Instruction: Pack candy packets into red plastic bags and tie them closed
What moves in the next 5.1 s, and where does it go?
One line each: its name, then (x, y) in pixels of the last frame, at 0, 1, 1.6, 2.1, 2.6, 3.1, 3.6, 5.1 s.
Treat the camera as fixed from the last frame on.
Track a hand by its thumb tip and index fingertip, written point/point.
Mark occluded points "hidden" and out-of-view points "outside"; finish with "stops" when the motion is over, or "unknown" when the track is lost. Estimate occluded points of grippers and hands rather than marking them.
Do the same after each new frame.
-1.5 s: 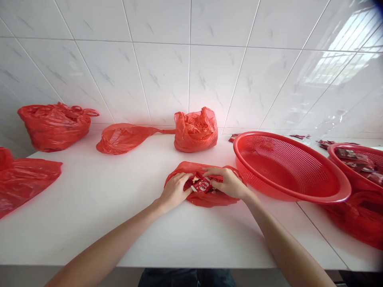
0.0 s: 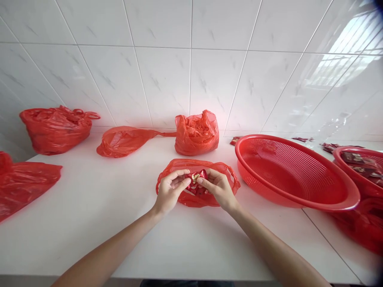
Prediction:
red and gold candy packet: (196, 177) (195, 180) (195, 181) (191, 184) (196, 179) (197, 179) (197, 178) (194, 174)
left hand: (190, 179)/(190, 172) (196, 183)/(197, 186) (194, 181)/(197, 182) (189, 175)/(190, 181) (190, 177)/(192, 183) (191, 179)/(190, 190) (190, 179)/(189, 190) (194, 196)/(198, 194)
right hand: (199, 179)/(199, 181) (197, 187)/(199, 185) (199, 185)/(198, 185) (198, 185)/(196, 186) (205, 177)/(208, 186) (206, 176)/(209, 185) (205, 176)/(206, 187) (210, 188)/(207, 179)

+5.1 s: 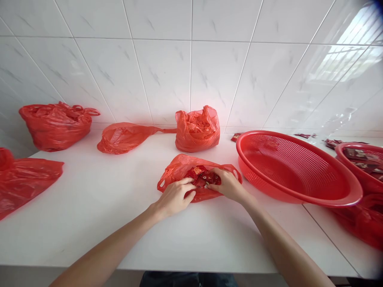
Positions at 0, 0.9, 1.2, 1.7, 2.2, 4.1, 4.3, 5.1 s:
red candy packet with white flowers: (206, 180) (201, 177) (199, 177) (199, 175) (199, 176) hidden hidden hidden
left hand: (194, 191)/(198, 190) (200, 186)/(203, 179) (195, 177)/(198, 183) (198, 182)/(203, 182) (198, 181)/(201, 184) unknown
right hand: (210, 183)/(207, 174) (195, 180)/(196, 177) (205, 170)/(205, 181) (206, 169)/(204, 178) (207, 170)/(203, 179) (228, 164)/(225, 161) (227, 165)/(225, 157) (225, 167)/(224, 150)

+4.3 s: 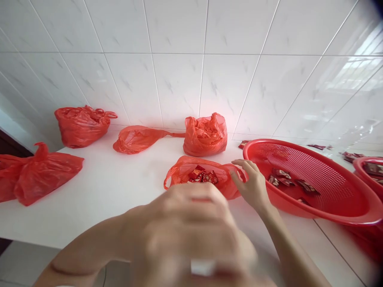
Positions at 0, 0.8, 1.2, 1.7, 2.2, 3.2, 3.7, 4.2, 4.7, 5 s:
red plastic bag with candy: (203, 174) (204, 180) (201, 177) (199, 179) (211, 173) (216, 172) (213, 174) (212, 182) (208, 185) (208, 187)
left hand: (212, 231)/(225, 230) (174, 169)/(179, 156) (167, 142)/(173, 139) (209, 148)/(214, 130) (221, 121)/(226, 120) (197, 146)/(197, 129) (206, 133)/(207, 143) (229, 139)/(223, 142) (225, 143)/(208, 158) (225, 154)/(217, 165)
right hand: (233, 170)/(231, 163) (231, 172)/(231, 156) (248, 157)/(249, 145) (233, 138)/(231, 137) (218, 154)/(215, 139) (240, 134)/(239, 147) (233, 137)/(232, 148) (215, 155)/(222, 161) (217, 161)/(214, 151) (216, 160)/(214, 155)

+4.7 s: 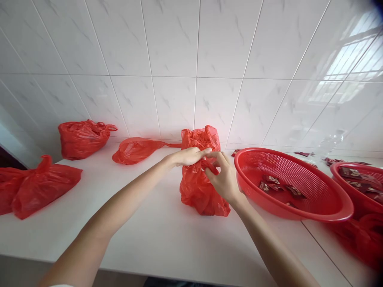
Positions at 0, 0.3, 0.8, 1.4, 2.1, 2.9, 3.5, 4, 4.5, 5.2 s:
red plastic bag with candy: (202, 190) (202, 192) (202, 190) (195, 191) (200, 202) (189, 226) (28, 188) (37, 184) (56, 176) (56, 176)
left hand: (216, 152)/(202, 166) (215, 161)/(209, 171) (209, 158)/(211, 165) (183, 164)/(183, 162) (211, 160)/(210, 166) (186, 192)/(193, 189) (56, 168)/(6, 164) unknown
right hand: (209, 168)/(206, 160) (209, 167)/(207, 163) (209, 168)/(206, 161) (222, 192)/(219, 193) (197, 189)/(198, 186) (185, 209)/(181, 200) (209, 189)/(208, 177) (210, 187)/(208, 180) (207, 192)/(203, 188) (209, 195)/(202, 179)

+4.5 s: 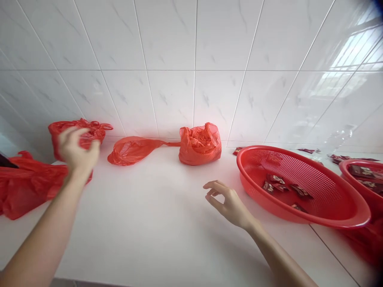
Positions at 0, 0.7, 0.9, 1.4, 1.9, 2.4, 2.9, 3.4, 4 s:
empty red plastic bag: hidden (200, 141) (201, 140) (203, 135) (191, 115) (190, 165) (206, 168) (214, 180) (197, 192)
right hand: (208, 196)/(204, 191) (210, 198)/(202, 181) (209, 192)/(202, 173) (206, 184)/(200, 161) (205, 174)/(203, 153) (215, 155)/(204, 149) (224, 162)/(218, 165) (229, 164)/(223, 167) (206, 189)/(200, 181)

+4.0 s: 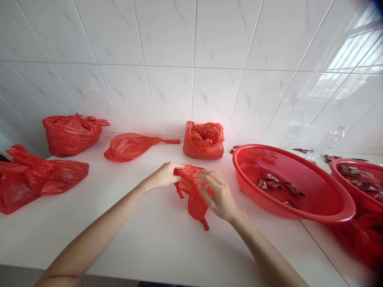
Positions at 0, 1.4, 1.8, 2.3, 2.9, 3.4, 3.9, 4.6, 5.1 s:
empty red plastic bag: (193, 188) (205, 176) (199, 175) (189, 187) (193, 188) (191, 188) (192, 189) (194, 194) (196, 190)
left hand: (180, 180)/(190, 171) (194, 176)/(192, 177) (173, 178)/(177, 171) (163, 191)/(174, 180) (181, 192)/(181, 194) (171, 199)/(164, 196) (182, 197)/(185, 191) (183, 185)/(186, 188) (176, 197)/(174, 190)
right hand: (202, 185)/(196, 178) (205, 187)/(204, 190) (210, 183)/(213, 185) (215, 191)/(206, 191) (203, 201)/(202, 206) (205, 199)/(216, 206) (207, 200)/(207, 191) (210, 192)/(209, 196) (211, 203)/(213, 187)

